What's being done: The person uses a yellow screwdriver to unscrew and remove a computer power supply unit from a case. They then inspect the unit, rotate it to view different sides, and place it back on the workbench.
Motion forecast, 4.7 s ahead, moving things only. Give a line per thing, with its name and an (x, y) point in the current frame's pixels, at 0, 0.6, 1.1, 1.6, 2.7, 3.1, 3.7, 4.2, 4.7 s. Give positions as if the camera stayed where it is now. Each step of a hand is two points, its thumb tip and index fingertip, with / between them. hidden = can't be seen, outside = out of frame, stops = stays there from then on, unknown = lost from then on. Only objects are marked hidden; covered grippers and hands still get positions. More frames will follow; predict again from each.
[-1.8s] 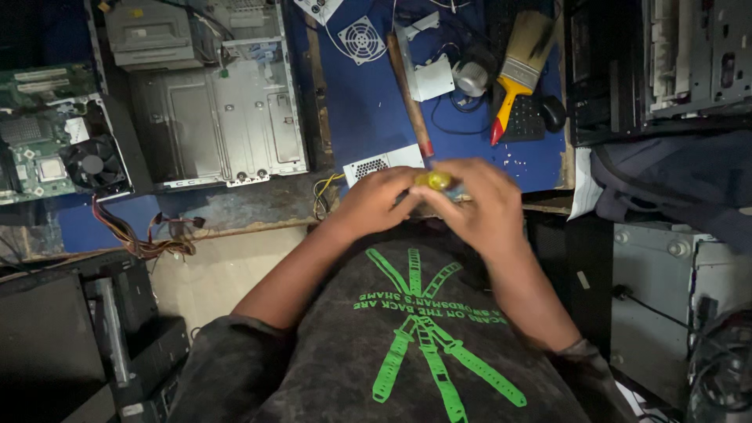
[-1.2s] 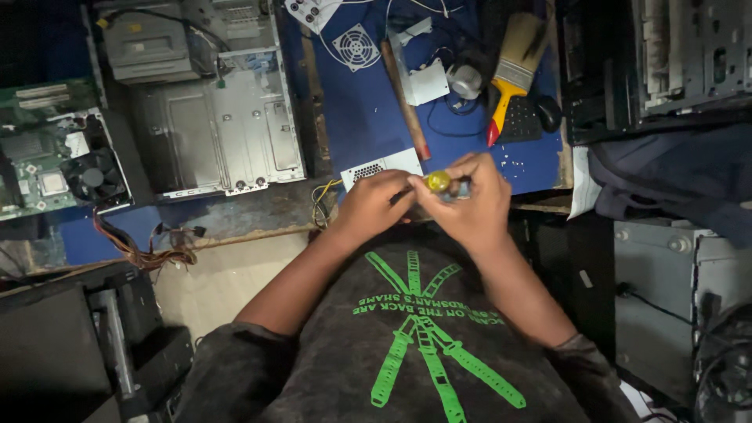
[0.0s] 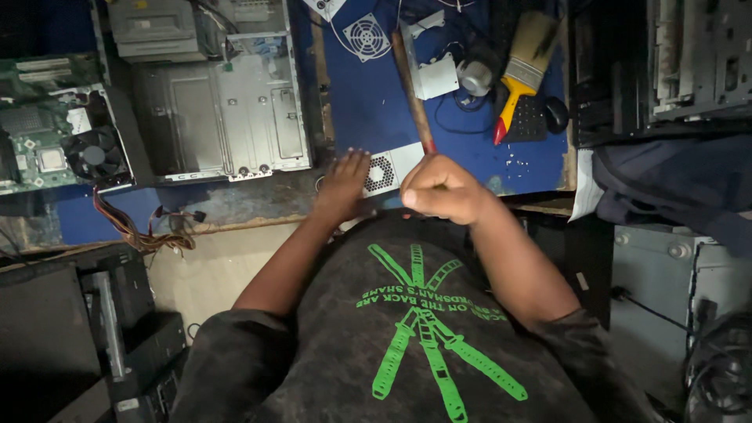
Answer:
yellow screwdriver: (409, 189) (435, 198) (424, 182) (437, 201) (450, 181) (419, 187) (414, 188) (425, 181) (441, 174)
right hand: (410, 198)/(443, 207) (429, 227)/(451, 230) (459, 150)/(443, 191) (434, 184)/(467, 216) (523, 150)/(481, 186) (437, 180)/(463, 202) (436, 196)/(460, 212) (450, 158)/(438, 186) (510, 138)/(468, 175)

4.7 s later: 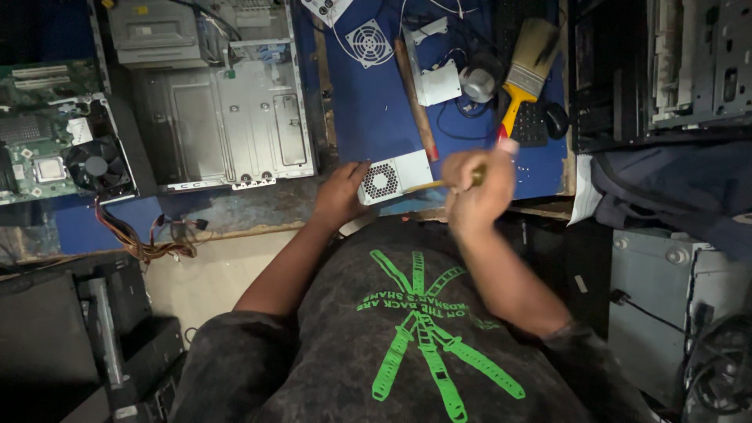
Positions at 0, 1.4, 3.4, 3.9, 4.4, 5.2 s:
right hand: (515, 148)/(474, 183) (506, 155)/(478, 186) (490, 141)/(469, 168) (490, 134)/(470, 162) (484, 129)/(467, 161) (487, 140)/(470, 169)

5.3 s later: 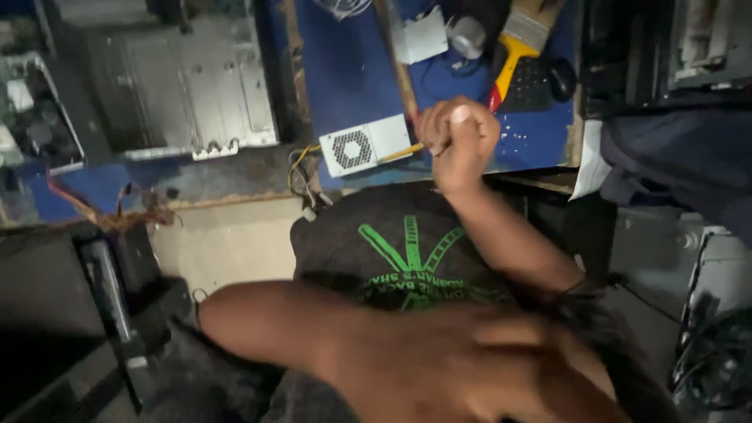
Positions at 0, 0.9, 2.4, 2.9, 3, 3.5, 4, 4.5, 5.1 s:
yellow screwdriver: (418, 147) (329, 192) (254, 213) (254, 210) (254, 208) (251, 204) (275, 212) (294, 220) (294, 184)
left hand: outside (373, 186)/(370, 178) (309, 202)/(297, 195) (319, 200)/(307, 196) (319, 200)/(306, 193) (319, 195)/(309, 188) (348, 199)/(342, 186) (361, 201)/(357, 188) (343, 169)/(341, 159)
right hand: (460, 107)/(444, 140) (496, 105)/(495, 100) (458, 173)/(462, 166) (456, 173)/(456, 165) (457, 172)/(458, 163) (452, 170)/(453, 163) (440, 171)/(440, 163) (426, 165)/(425, 161) (376, 154)/(369, 116)

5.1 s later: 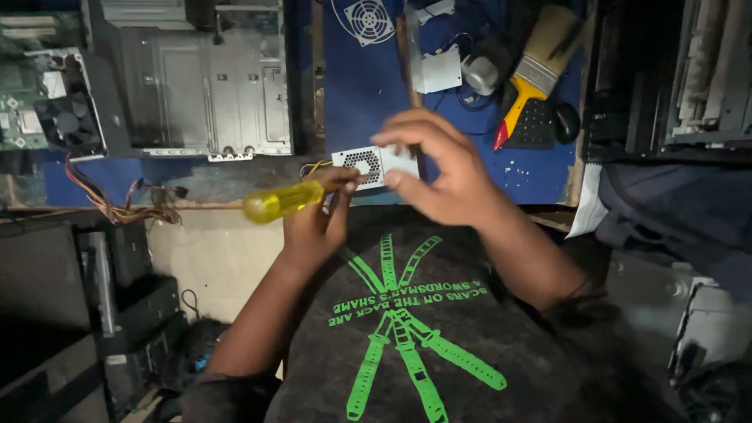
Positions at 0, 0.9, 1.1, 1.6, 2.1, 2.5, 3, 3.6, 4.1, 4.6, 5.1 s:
yellow screwdriver: (303, 195) (349, 150) (348, 150) (346, 150) (343, 141) (368, 158) (372, 146) (378, 137) (369, 139) (387, 138) (392, 140)
left hand: (351, 186)/(351, 176) (345, 167)/(348, 148) (345, 167)/(349, 150) (345, 167)/(350, 151) (341, 165)/(348, 150) (354, 163)/(355, 149) (357, 157)/(355, 146) (367, 158)/(363, 140) (360, 156)/(361, 141) (369, 159)/(372, 145) (374, 159)/(374, 147)
right hand: (387, 175)/(384, 139) (326, 166)/(315, 123) (325, 166)/(314, 124) (325, 165)/(314, 125) (332, 165)/(321, 123) (329, 165)/(361, 137) (334, 142)/(369, 139) (342, 139)/(377, 122) (338, 138)/(362, 121) (351, 136)/(378, 125) (351, 136)/(373, 122)

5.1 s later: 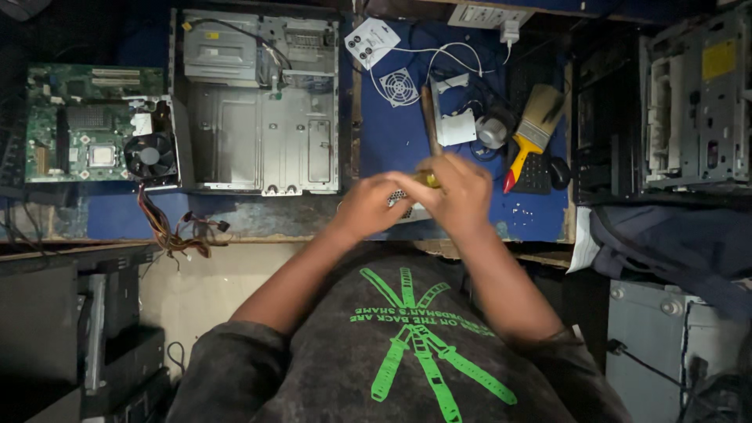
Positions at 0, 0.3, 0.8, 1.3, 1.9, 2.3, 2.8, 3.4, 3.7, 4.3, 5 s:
yellow screwdriver: (428, 180) (407, 183) (409, 185) (405, 179) (404, 192) (405, 188) (406, 184) (416, 181) (418, 179) (414, 178) (410, 177)
left hand: (405, 198)/(405, 188) (394, 193)/(405, 181) (395, 196)/(407, 184) (392, 193)/(405, 179) (400, 201)/(410, 192) (393, 194)/(401, 187) (390, 197)/(393, 188) (391, 231)/(385, 182) (390, 233)/(386, 184) stops
right hand: (398, 174)/(417, 162) (401, 191)/(405, 166) (401, 193)/(402, 162) (398, 190)/(404, 163) (395, 192)/(402, 173) (401, 196)/(397, 169) (384, 195)/(386, 182) (402, 169)/(409, 182) (392, 187)/(400, 192) (397, 162)/(396, 186) (436, 136)/(426, 171)

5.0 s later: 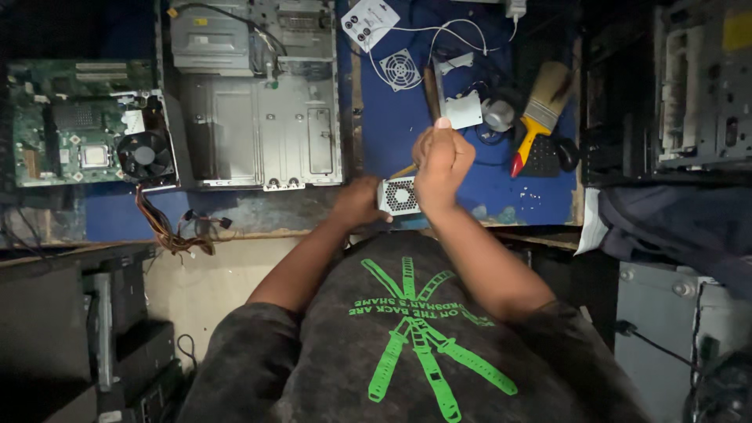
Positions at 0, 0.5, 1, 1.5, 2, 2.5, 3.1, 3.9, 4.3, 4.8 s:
yellow screwdriver: (416, 167) (437, 210) (349, 209) (337, 228) (373, 216) (347, 204) (349, 193) (386, 195) (387, 199) (419, 195)
small grey power supply with hexagonal vent: (409, 195) (410, 192) (405, 197) (423, 199) (585, 104) (568, 101) (574, 102) stops
left hand: (395, 222)/(386, 177) (406, 231)/(402, 203) (350, 233)/(346, 233) (346, 251)/(345, 247) (370, 239)/(368, 229) (353, 233)/(350, 225) (355, 216)/(350, 208) (373, 220)/(369, 208) (273, 172)/(244, 155) (192, 170)/(93, 158)
right hand: (442, 123)/(433, 160) (506, 182)/(474, 215) (408, 221)/(400, 170) (425, 226)/(427, 175) (550, 113)/(600, 98) (540, 108)/(578, 107) (542, 114)/(583, 99) (394, 173)/(380, 170) (414, 169)/(404, 171) (455, 174)/(443, 171)

